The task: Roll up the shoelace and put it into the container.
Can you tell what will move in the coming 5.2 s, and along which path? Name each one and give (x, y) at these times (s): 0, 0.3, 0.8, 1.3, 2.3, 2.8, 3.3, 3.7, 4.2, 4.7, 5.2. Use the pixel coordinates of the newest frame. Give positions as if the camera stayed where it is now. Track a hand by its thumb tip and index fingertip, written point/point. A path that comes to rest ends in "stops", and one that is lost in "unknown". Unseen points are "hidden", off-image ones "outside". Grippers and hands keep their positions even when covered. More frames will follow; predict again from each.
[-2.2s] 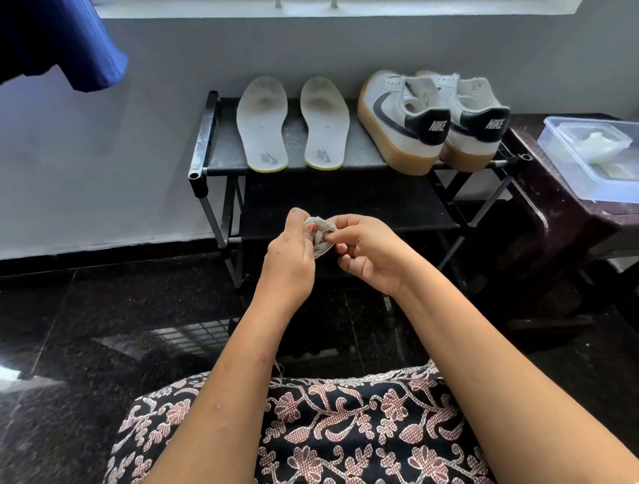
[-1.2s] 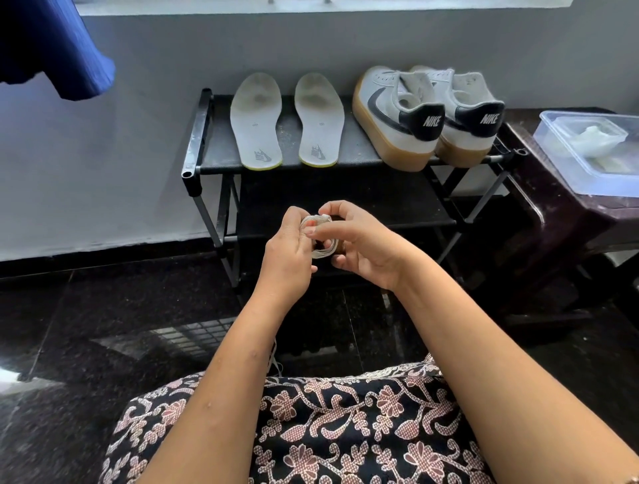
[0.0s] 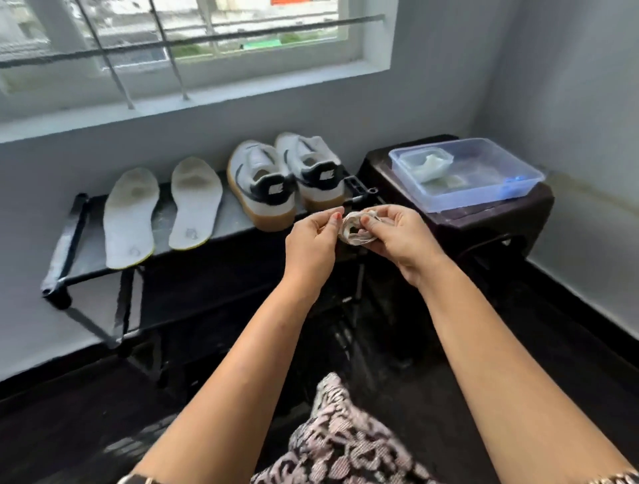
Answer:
white shoelace: (356, 228) (456, 169) (432, 190) hidden hidden hidden hidden hidden (415, 192) stops
white shoelace: (226, 453) (226, 453) (226, 453) (226, 453) (226, 453) (224, 467) (203, 458) (156, 391) (223, 376) (251, 324) (242, 331)
left hand: (339, 213)/(345, 206) (404, 177)/(410, 175) (396, 200)/(403, 197) (362, 209)/(368, 205) (154, 476)/(160, 472) outside (179, 432)/(183, 433) (99, 345)/(111, 346) (137, 292)/(160, 288) (159, 273)/(185, 275) (162, 288)/(184, 280)
right hand: (360, 219)/(359, 217) (455, 159)/(466, 157) (429, 191)/(431, 184) (402, 170)/(403, 179) (201, 438)/(200, 439) (197, 459)/(179, 464) (183, 420)/(181, 424) (121, 343)/(119, 350) (153, 326)/(144, 353) (187, 277)/(187, 298) (163, 296)/(172, 318)

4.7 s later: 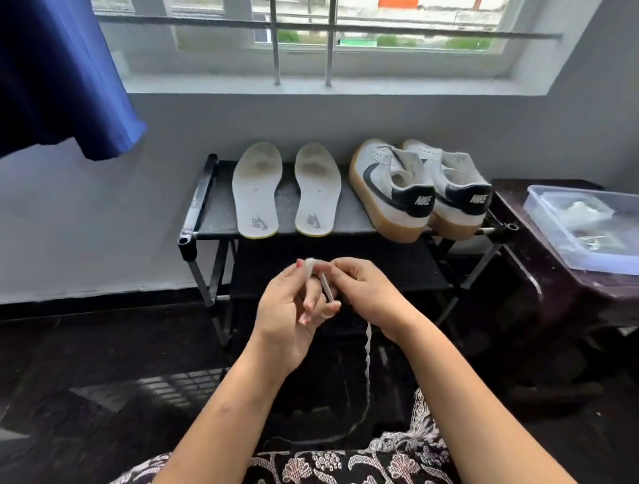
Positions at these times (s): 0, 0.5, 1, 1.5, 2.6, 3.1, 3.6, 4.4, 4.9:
white shoelace: (367, 334) (353, 343) (290, 291) (302, 312) (300, 297) (290, 299) (296, 292) (302, 300) (284, 301)
left hand: (307, 258)/(335, 269) (299, 272)/(319, 270) (264, 250)/(289, 236) (304, 287)/(328, 296) (298, 271)/(329, 279) (296, 280)/(314, 298) (290, 267)/(320, 273) (298, 267)/(326, 289) (286, 274)/(304, 292)
right hand: (322, 268)/(320, 290) (307, 283)/(311, 308) (287, 285)/(294, 312) (310, 265)/(312, 290) (307, 278)/(299, 294) (303, 281)/(300, 301) (308, 282)/(303, 299) (308, 273)/(309, 297) (292, 292)/(296, 312)

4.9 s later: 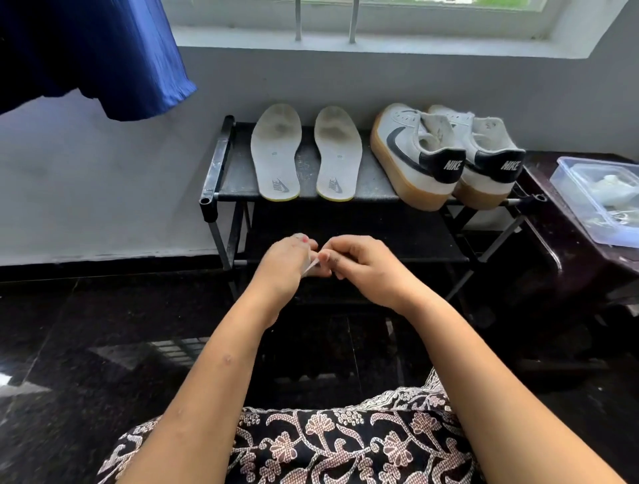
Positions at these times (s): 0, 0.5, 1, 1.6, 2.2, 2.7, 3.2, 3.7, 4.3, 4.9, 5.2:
white shoelace: (310, 260) (329, 263) (324, 254) (332, 254) (325, 260) (336, 260) (321, 255) (330, 267) (331, 270) (333, 259) (327, 260)
left hand: (310, 236)/(327, 255) (323, 224)/(335, 258) (315, 218)/(326, 249) (323, 222)/(337, 256) (316, 229)/(332, 252) (332, 232)/(344, 254) (312, 225)/(332, 242) (322, 238)/(338, 255) (333, 236)/(349, 253) (327, 227)/(344, 251) (321, 227)/(344, 242)
right hand: (318, 253)/(322, 273) (327, 249)/(317, 252) (323, 251)/(313, 261) (338, 247)/(321, 250) (333, 234)/(329, 259) (357, 221)/(344, 231) (325, 240)/(307, 243) (330, 258)/(321, 268) (339, 258)/(327, 263) (321, 272)/(314, 272) (336, 241)/(319, 253)

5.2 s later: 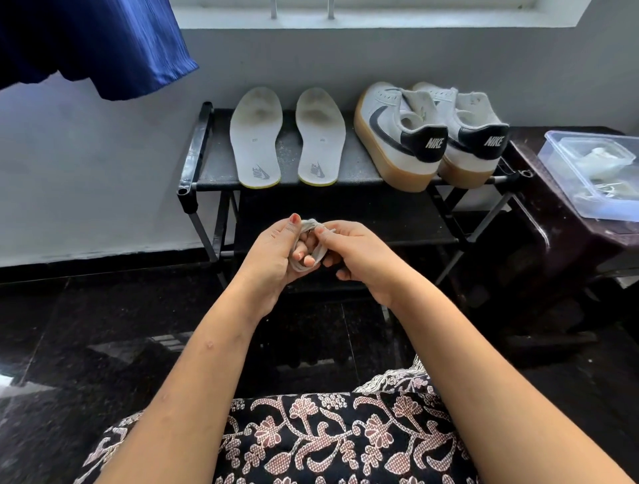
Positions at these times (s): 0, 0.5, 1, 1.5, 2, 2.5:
white shoelace: (308, 245) (306, 229) (348, 225) (614, 194) (632, 187) (622, 193)
left hand: (301, 213)/(325, 227) (291, 204)/(314, 210) (308, 199)/(327, 199) (525, 183)/(539, 177) (570, 172)/(577, 170) (569, 174)/(575, 172)
right hand: (316, 226)/(299, 239) (322, 206)/(305, 219) (368, 204)/(355, 218) outside outside outside

